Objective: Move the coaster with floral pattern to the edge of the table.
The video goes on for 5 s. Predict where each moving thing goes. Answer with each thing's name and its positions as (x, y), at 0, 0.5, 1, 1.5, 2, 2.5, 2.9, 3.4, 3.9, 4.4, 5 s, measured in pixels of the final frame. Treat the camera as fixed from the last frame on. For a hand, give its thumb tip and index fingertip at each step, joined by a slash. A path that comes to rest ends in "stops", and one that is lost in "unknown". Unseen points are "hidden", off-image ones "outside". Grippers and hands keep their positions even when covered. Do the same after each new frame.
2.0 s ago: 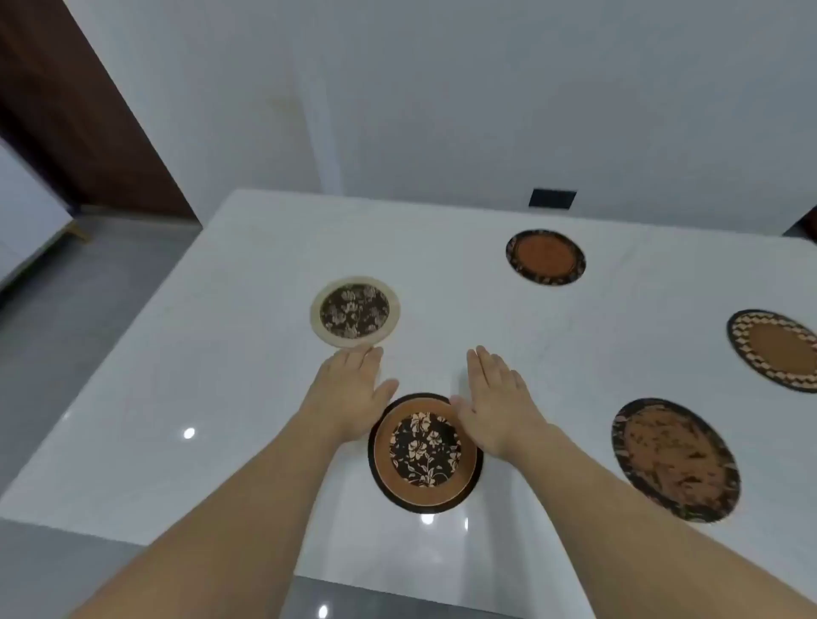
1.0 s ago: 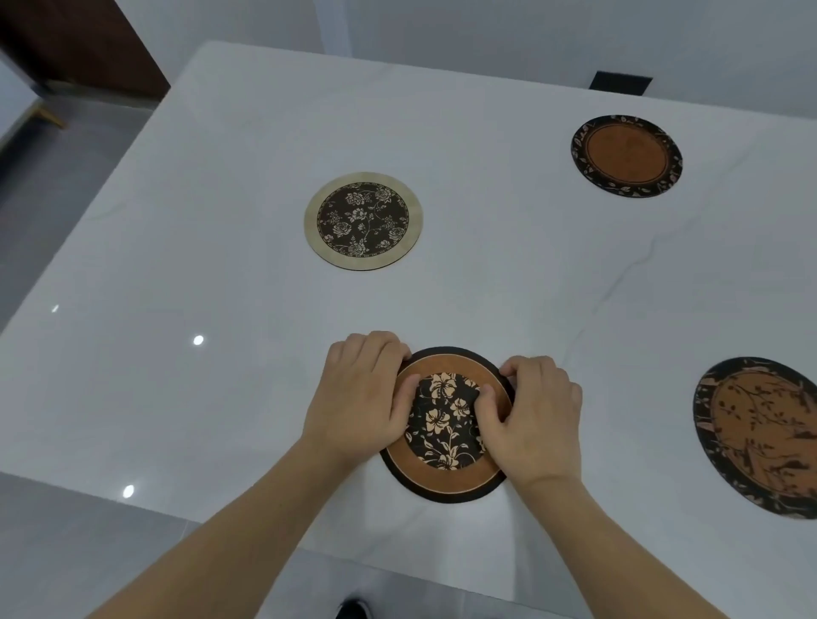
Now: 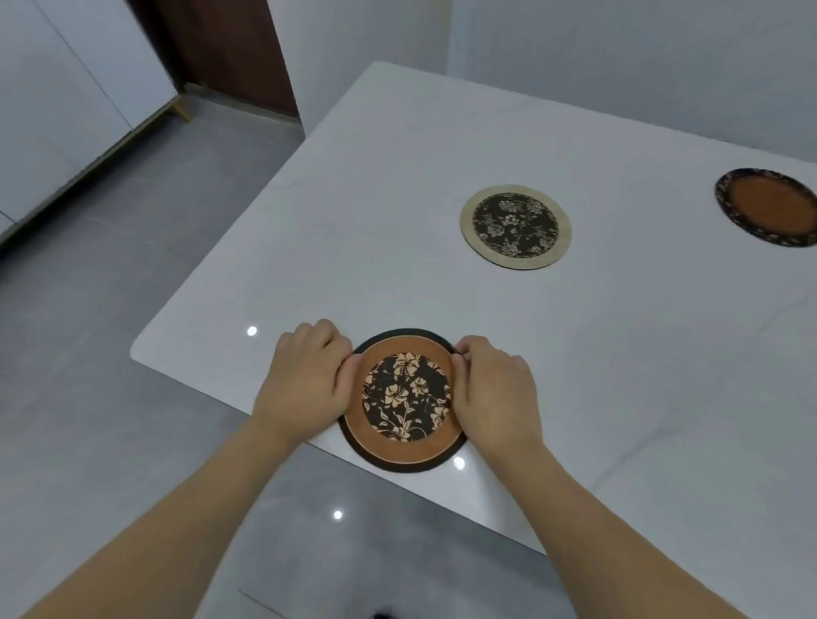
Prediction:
brown and black floral coaster: (406, 400) (405, 401) (404, 403) (404, 403) (411, 378) stops
beige-rimmed floral coaster: (516, 227) (516, 227) (516, 227) (516, 227) (516, 227) (516, 225) (513, 225) (512, 227) (336, 179) stops
left hand: (355, 349)/(344, 366) (349, 353)/(339, 369) (348, 356)/(335, 373) (350, 359)/(349, 347) (438, 223)/(420, 219) (472, 207)/(480, 188) (480, 197)/(482, 187) (479, 195)/(484, 190) (301, 153)/(313, 147) (291, 154)/(308, 146) (313, 146)/(311, 152)
right hand: (462, 351)/(459, 355) (460, 354)/(457, 358) (461, 358)/(460, 362) (469, 363)/(471, 353) (550, 241)/(573, 247) (539, 243)/(572, 234) (558, 242)/(575, 230) (556, 246)/(569, 235) (367, 194)/(385, 182) (370, 186)/(387, 178) (372, 178)/(386, 176)

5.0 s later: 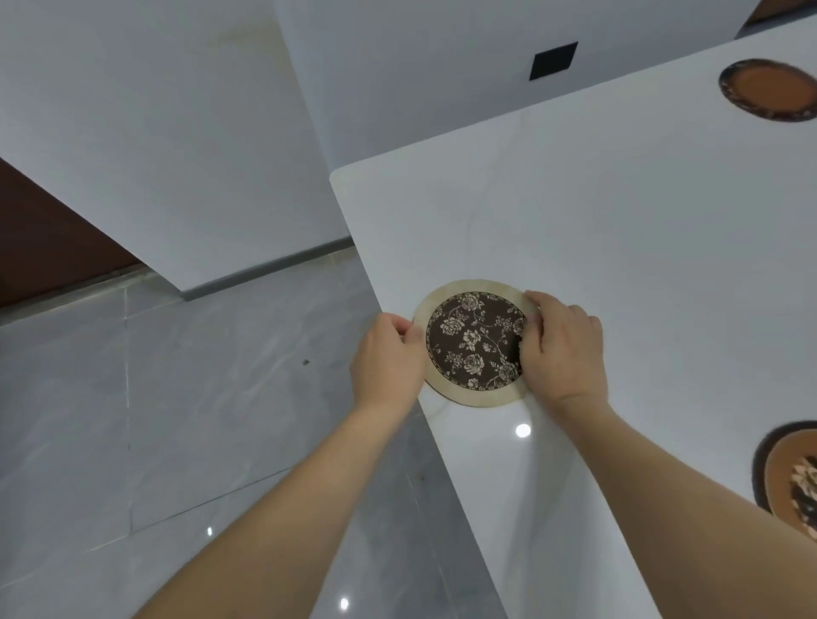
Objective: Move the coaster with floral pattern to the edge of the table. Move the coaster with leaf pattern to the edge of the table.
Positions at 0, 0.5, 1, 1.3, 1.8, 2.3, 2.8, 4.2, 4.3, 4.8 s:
left hand: (411, 326)/(412, 333) (403, 333)/(406, 339) (405, 335)/(405, 342) (411, 333)/(405, 338) (412, 333)/(405, 338) (411, 333)/(395, 328) (263, 339)/(234, 299) outside outside outside
right hand: (537, 313)/(526, 295) (538, 323)/(528, 310) (533, 325)/(529, 317) (536, 327)/(536, 323) (526, 324)/(530, 298) (508, 315)/(504, 278) (434, 283)/(446, 233) outside outside outside

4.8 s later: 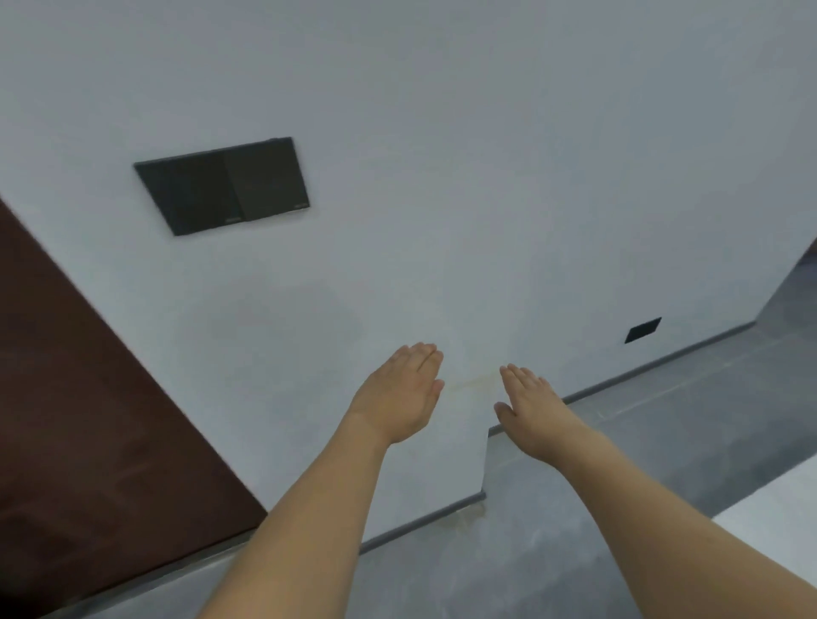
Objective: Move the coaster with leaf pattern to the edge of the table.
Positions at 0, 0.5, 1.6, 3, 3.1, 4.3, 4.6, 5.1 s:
left hand: (436, 377)/(436, 345) (530, 344)/(538, 323) (683, 339)/(688, 330) outside outside outside outside outside
right hand: (500, 396)/(505, 363) (587, 390)/(606, 370) (718, 397)/(746, 395) outside outside outside outside outside

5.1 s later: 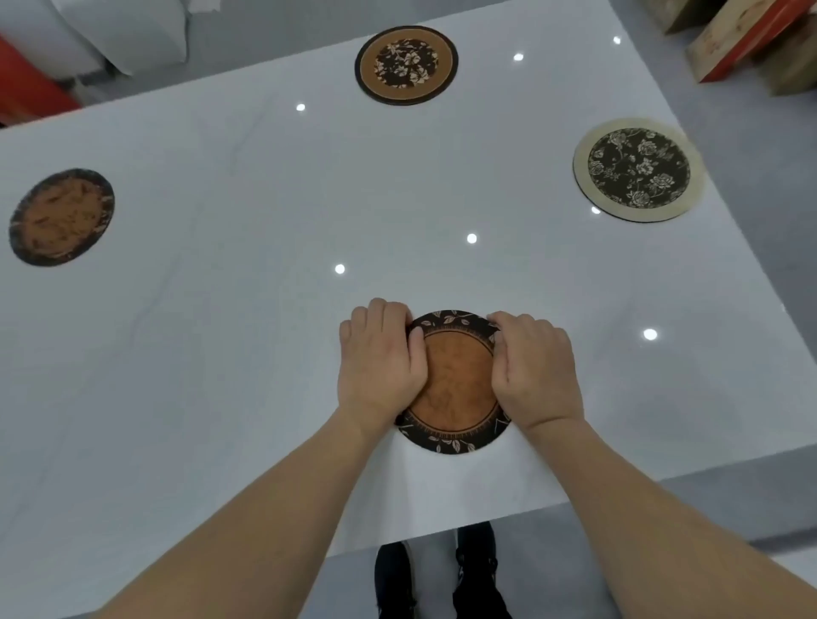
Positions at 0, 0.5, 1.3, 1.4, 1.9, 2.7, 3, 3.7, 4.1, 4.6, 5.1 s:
brown coaster with leaf-pattern rim: (453, 382) (454, 382) (482, 423) (482, 426) (483, 432) (483, 439) (483, 439) (484, 441) (474, 439) stops
left hand: (411, 330)/(404, 328) (410, 334)/(407, 329) (433, 365)/(424, 363) (432, 365)/(423, 366) (433, 366)/(423, 372) (429, 370)/(422, 378) (429, 370)/(422, 378) (427, 368)/(421, 376) (433, 364)/(434, 328) (238, 401)/(216, 353) outside
right hand: (506, 341)/(494, 324) (501, 339)/(490, 324) (520, 359)/(520, 366) (519, 362)/(520, 370) (519, 365)/(521, 373) (520, 369)/(522, 377) (521, 370)/(521, 378) (521, 371)/(523, 380) (523, 374)/(515, 343) (316, 416)/(310, 342) outside

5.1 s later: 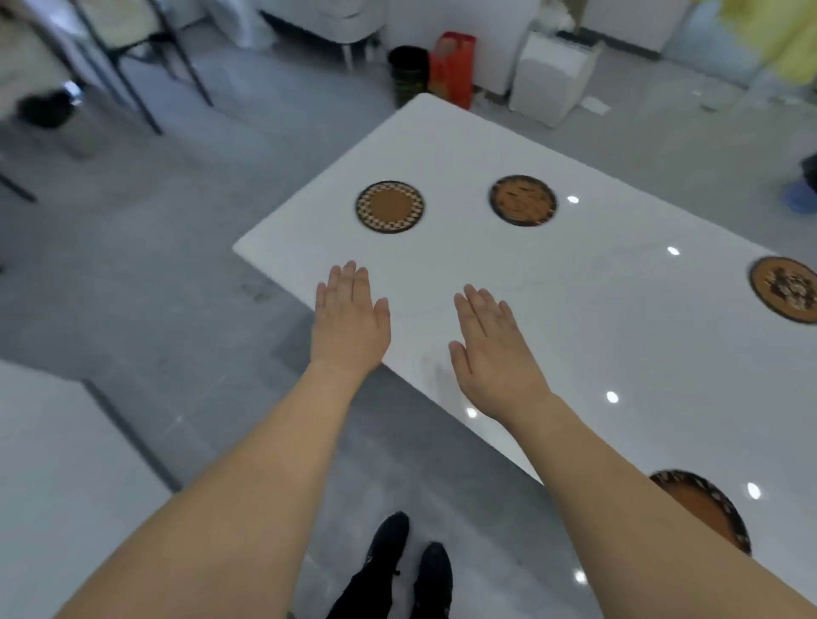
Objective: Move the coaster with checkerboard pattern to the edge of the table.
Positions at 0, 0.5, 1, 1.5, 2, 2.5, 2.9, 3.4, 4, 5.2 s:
checkerboard-rimmed coaster: (389, 207) (389, 207) (389, 207) (389, 207) (389, 207) (389, 207) (389, 207) (389, 207) (391, 203) (431, 331)
left hand: (377, 299)/(356, 267) (141, 341)/(109, 319) (73, 282)/(49, 263) (46, 195)/(32, 179) (78, 132)/(77, 115) (210, 112)/(220, 95) (332, 156)/(349, 146) (385, 190)/(400, 178) (382, 192)/(396, 178) (449, 296)/(468, 304)
right hand: (456, 339)/(462, 291) (245, 342)/(242, 297) (169, 268)/(167, 232) (113, 198)/(120, 169) (128, 144)/(145, 120) (248, 149)/(273, 135) (351, 210)/(376, 217) (384, 222)/(408, 234) (383, 223)/(407, 224) (408, 353)/(420, 375)

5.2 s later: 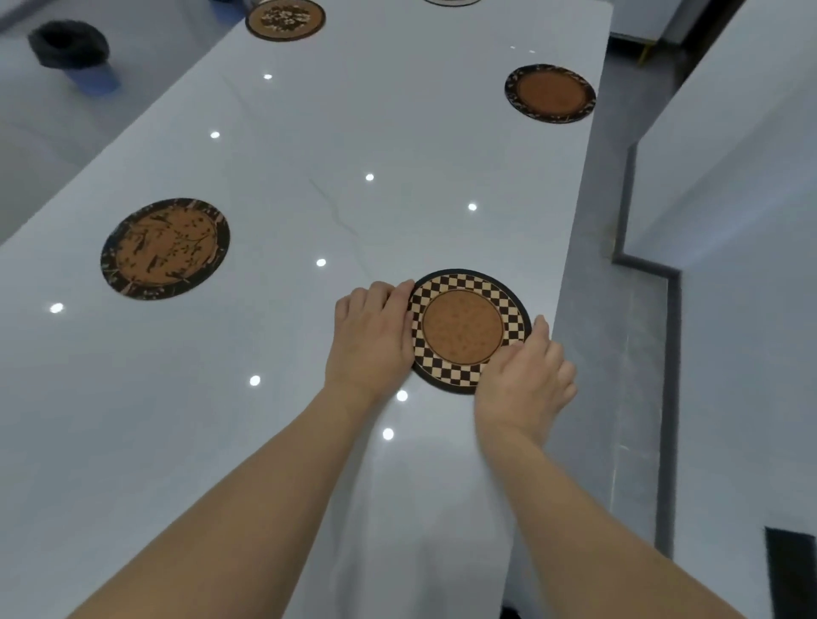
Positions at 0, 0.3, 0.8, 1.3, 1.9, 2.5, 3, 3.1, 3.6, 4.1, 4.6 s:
checkerboard-rimmed coaster: (465, 329) (471, 335) (477, 344) (473, 349) stops
left hand: (402, 314)/(407, 284) (406, 314)/(414, 290) (409, 317)/(420, 299) (402, 322)/(416, 299) (411, 320)/(421, 305) (412, 322)/(423, 307) (414, 323)/(425, 309) (415, 323)/(425, 310) (411, 324)/(419, 305) (419, 315)/(421, 280) (243, 414)/(226, 370)
right hand: (518, 347)/(541, 321) (528, 350)/(547, 328) (536, 361)/(548, 347) (537, 367)/(544, 354) (539, 364)/(556, 348) (552, 377)/(552, 354) (548, 375)/(547, 354) (548, 375)/(546, 354) (530, 343)/(551, 342) (523, 341)/(562, 333) (484, 361)/(524, 326)

